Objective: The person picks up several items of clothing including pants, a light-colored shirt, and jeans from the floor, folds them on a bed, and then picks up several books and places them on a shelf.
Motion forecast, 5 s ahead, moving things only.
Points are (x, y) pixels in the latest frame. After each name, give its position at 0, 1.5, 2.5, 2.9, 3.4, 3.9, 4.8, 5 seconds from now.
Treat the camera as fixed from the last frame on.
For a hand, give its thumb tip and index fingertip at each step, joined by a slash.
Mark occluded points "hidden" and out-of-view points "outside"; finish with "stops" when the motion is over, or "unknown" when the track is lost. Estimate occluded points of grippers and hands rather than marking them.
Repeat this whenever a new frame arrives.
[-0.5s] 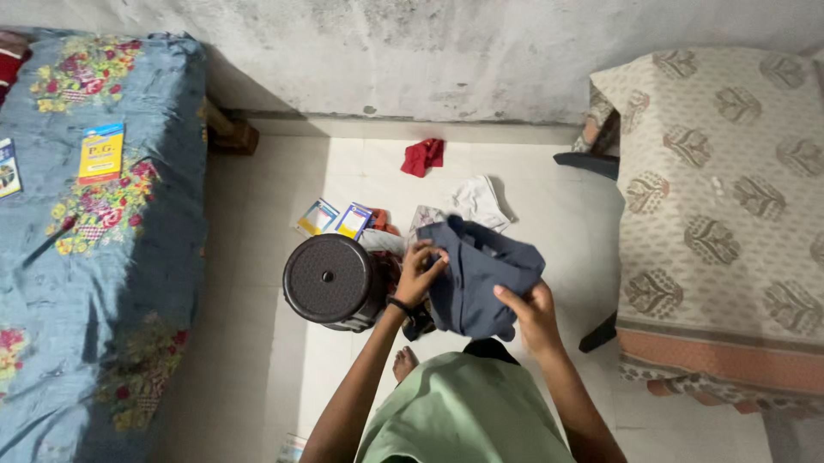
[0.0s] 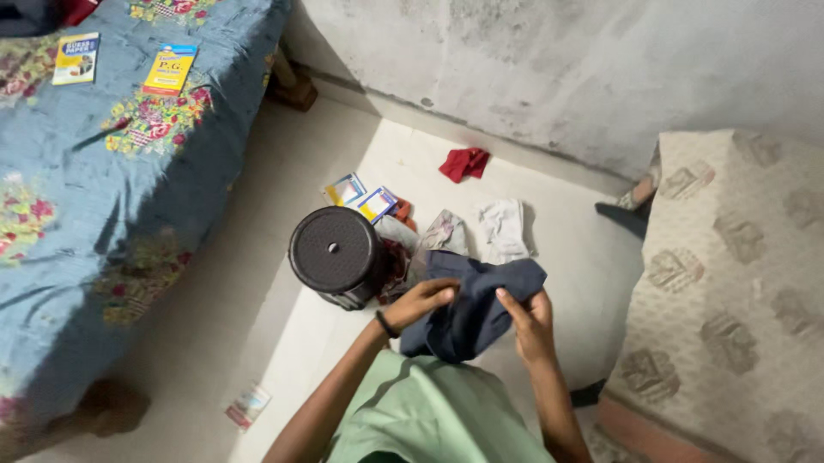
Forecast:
dark blue-grey pants: (471, 304) (306, 363) (116, 392) (75, 324) (80, 289) (15, 226) outside outside
left hand: (453, 295)/(461, 284) outside/(84, 440) (104, 399)/(59, 399) (2, 344)/outside (140, 345)/(146, 326) (109, 301)/(111, 294) outside outside
right hand: (500, 291)/(503, 278) (424, 239)/(409, 218) (139, 387)/(91, 326) (177, 330)/(145, 283) (88, 247)/(71, 238) outside outside outside

